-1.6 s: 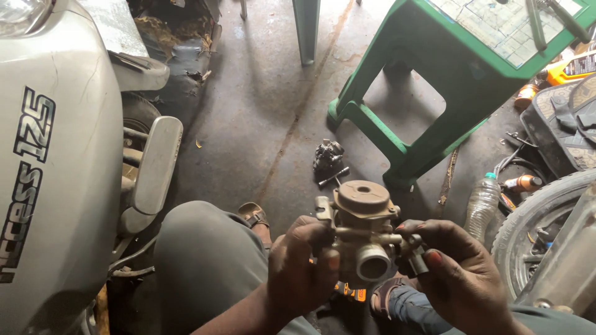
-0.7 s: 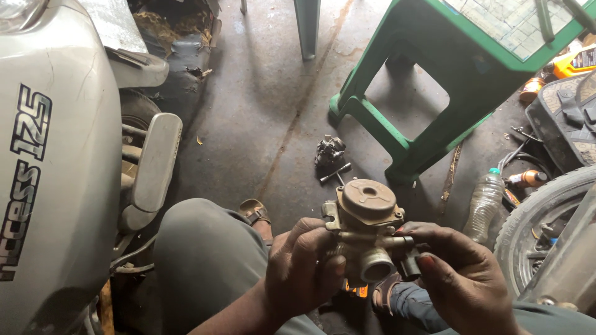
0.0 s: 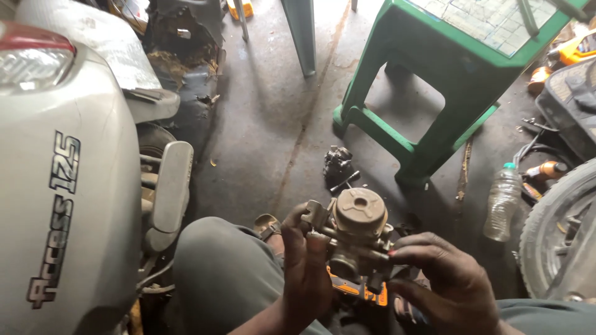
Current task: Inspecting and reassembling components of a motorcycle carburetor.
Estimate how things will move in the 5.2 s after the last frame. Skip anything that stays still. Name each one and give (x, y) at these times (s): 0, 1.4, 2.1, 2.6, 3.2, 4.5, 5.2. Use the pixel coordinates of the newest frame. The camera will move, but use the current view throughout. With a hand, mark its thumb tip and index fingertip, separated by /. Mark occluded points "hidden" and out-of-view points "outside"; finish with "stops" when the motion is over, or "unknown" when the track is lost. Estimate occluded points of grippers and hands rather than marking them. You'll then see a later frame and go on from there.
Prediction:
metal carburetor with round cap: (358, 236) (378, 242) (371, 243) (376, 236) (373, 240) stops
left hand: (321, 240)/(319, 219) (392, 282)/(345, 204) (319, 236)/(330, 221) (322, 243)/(339, 225) (323, 247)/(336, 226) (325, 251)/(338, 222) (325, 245)/(337, 224)
right hand: (396, 285)/(394, 254) (404, 291)/(407, 249) (386, 293)/(393, 268) (408, 275)/(418, 238) (401, 281)/(410, 241) (402, 275)/(405, 241) (401, 273)/(401, 241)

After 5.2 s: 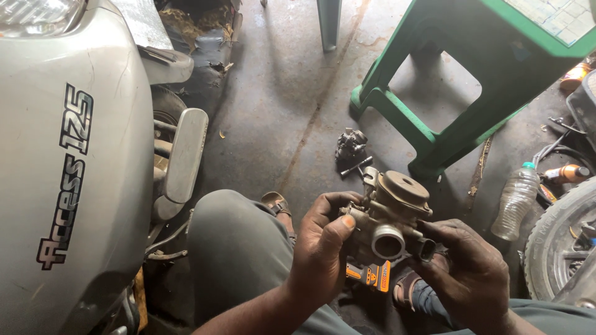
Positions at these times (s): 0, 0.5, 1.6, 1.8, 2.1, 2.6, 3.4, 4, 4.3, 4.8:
metal carburetor with round cap: (392, 218) (390, 216) (389, 217) (388, 219) (390, 219) (393, 220) (391, 217) (389, 216) (385, 216) (395, 232)
left hand: (346, 221)/(358, 202) (344, 215)/(357, 201) (343, 204)/(355, 198) (341, 203)/(354, 199) (345, 207)/(358, 195) (344, 207)/(360, 189) (343, 207)/(359, 188) (342, 206)/(355, 193) (344, 203)/(357, 193) (398, 263)/(379, 196)
right hand: (418, 257)/(422, 225) (415, 255)/(430, 227) (414, 250)/(426, 226) (408, 253)/(424, 231) (412, 251)/(428, 229) (419, 248)/(432, 232) (411, 248)/(429, 226) (406, 251)/(425, 228) (405, 249)/(423, 227) (402, 264)/(418, 230)

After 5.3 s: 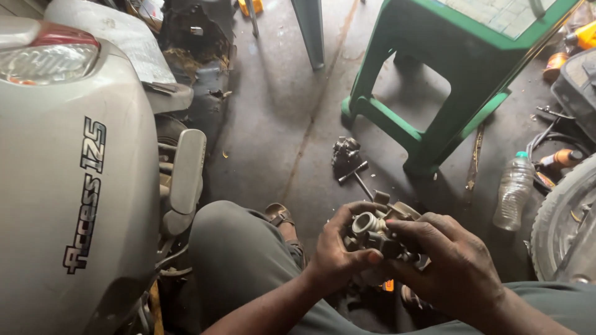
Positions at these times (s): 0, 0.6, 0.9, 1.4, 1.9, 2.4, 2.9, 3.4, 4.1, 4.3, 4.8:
metal carburetor with round cap: (382, 235) (384, 235) (380, 219) (331, 188) (315, 178) (355, 186) (377, 219) (381, 234) stops
left hand: (377, 257)/(376, 208) (373, 262)/(372, 209) (365, 234)/(365, 211) (288, 198)/(310, 172) (287, 172)/(296, 168) (316, 195)/(339, 180) (336, 211)/(360, 203) (350, 216)/(378, 217) (348, 209)/(376, 215) stops
right hand: (381, 262)/(394, 223) (388, 272)/(396, 228) (391, 252)/(403, 203) (397, 179)/(400, 174) (393, 225)/(402, 222) (368, 207)/(373, 204) (427, 189)/(427, 177) (402, 232)/(401, 212) (403, 235)/(390, 206) (402, 233)/(391, 211) (406, 235)/(392, 213)

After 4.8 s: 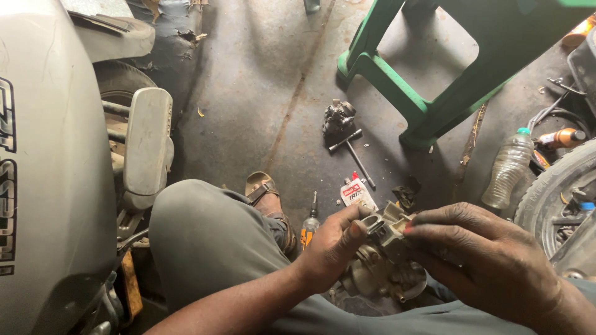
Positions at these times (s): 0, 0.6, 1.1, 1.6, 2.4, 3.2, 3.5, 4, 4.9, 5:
metal carburetor with round cap: (388, 254) (389, 253) (390, 252) (390, 254) (390, 258) (390, 257) (390, 258) (388, 260) (380, 237) (374, 227)
left hand: (355, 227)/(385, 222) (360, 227)/(386, 223) (362, 228)/(386, 224) (364, 230)/(386, 228) (367, 235)/(384, 231) (359, 236)/(380, 232) (360, 236)/(379, 232) (362, 240)/(382, 233) (341, 229)/(365, 212) (331, 223)/(357, 203)
right hand: (420, 259)/(408, 234) (423, 258)/(412, 233) (424, 260)/(416, 234) (429, 263)/(419, 236) (427, 269)/(416, 244) (423, 270)/(416, 261) (420, 275)/(416, 263) (423, 274)/(417, 258) (416, 253)/(434, 203) (401, 263)/(425, 184)

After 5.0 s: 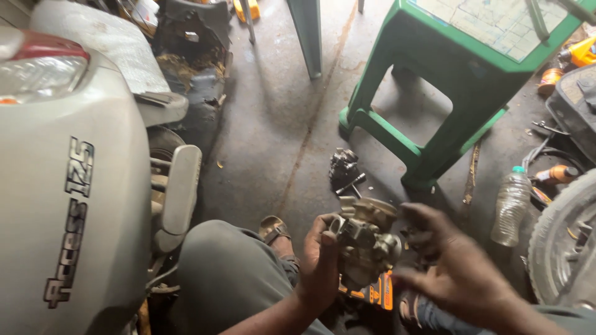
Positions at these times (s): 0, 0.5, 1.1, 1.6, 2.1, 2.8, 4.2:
metal carburetor with round cap: (366, 242) (377, 235) (377, 238) (374, 235) (365, 226) (350, 219) (351, 215)
left hand: (328, 237)/(352, 225) (339, 244)/(345, 198) (371, 285)/(365, 216) (370, 285)/(362, 213) (346, 240)/(356, 209) (363, 246)/(344, 213) (365, 246)/(342, 213)
right hand: (395, 277)/(408, 205) (378, 287)/(413, 196) (396, 275)/(404, 195) (394, 278)/(404, 194) (387, 269)/(388, 195) (396, 255)/(395, 237) (388, 246)/(393, 238)

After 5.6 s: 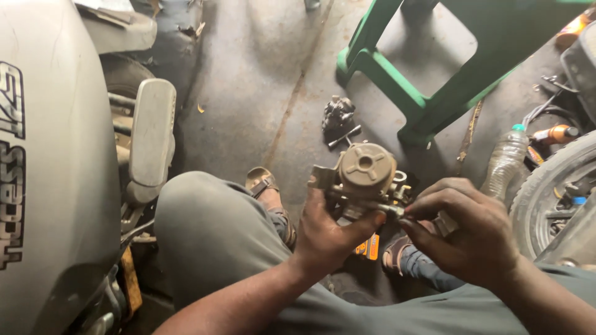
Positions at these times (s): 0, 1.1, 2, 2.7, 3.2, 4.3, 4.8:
metal carburetor with round cap: (363, 183) (357, 174) (362, 168) (360, 174) (367, 171) (411, 130) (453, 137)
left hand: (381, 218)/(362, 182) (378, 205)/(354, 175) (383, 197)/(356, 166) (379, 203)/(354, 174) (385, 200)/(358, 173) (448, 162)/(411, 127) (443, 164)/(396, 125)
right hand: (403, 223)/(412, 208) (393, 207)/(408, 200) (396, 204)/(409, 194) (393, 211)/(405, 197) (402, 206)/(413, 196) (471, 176)/(457, 170) (496, 177)/(491, 180)

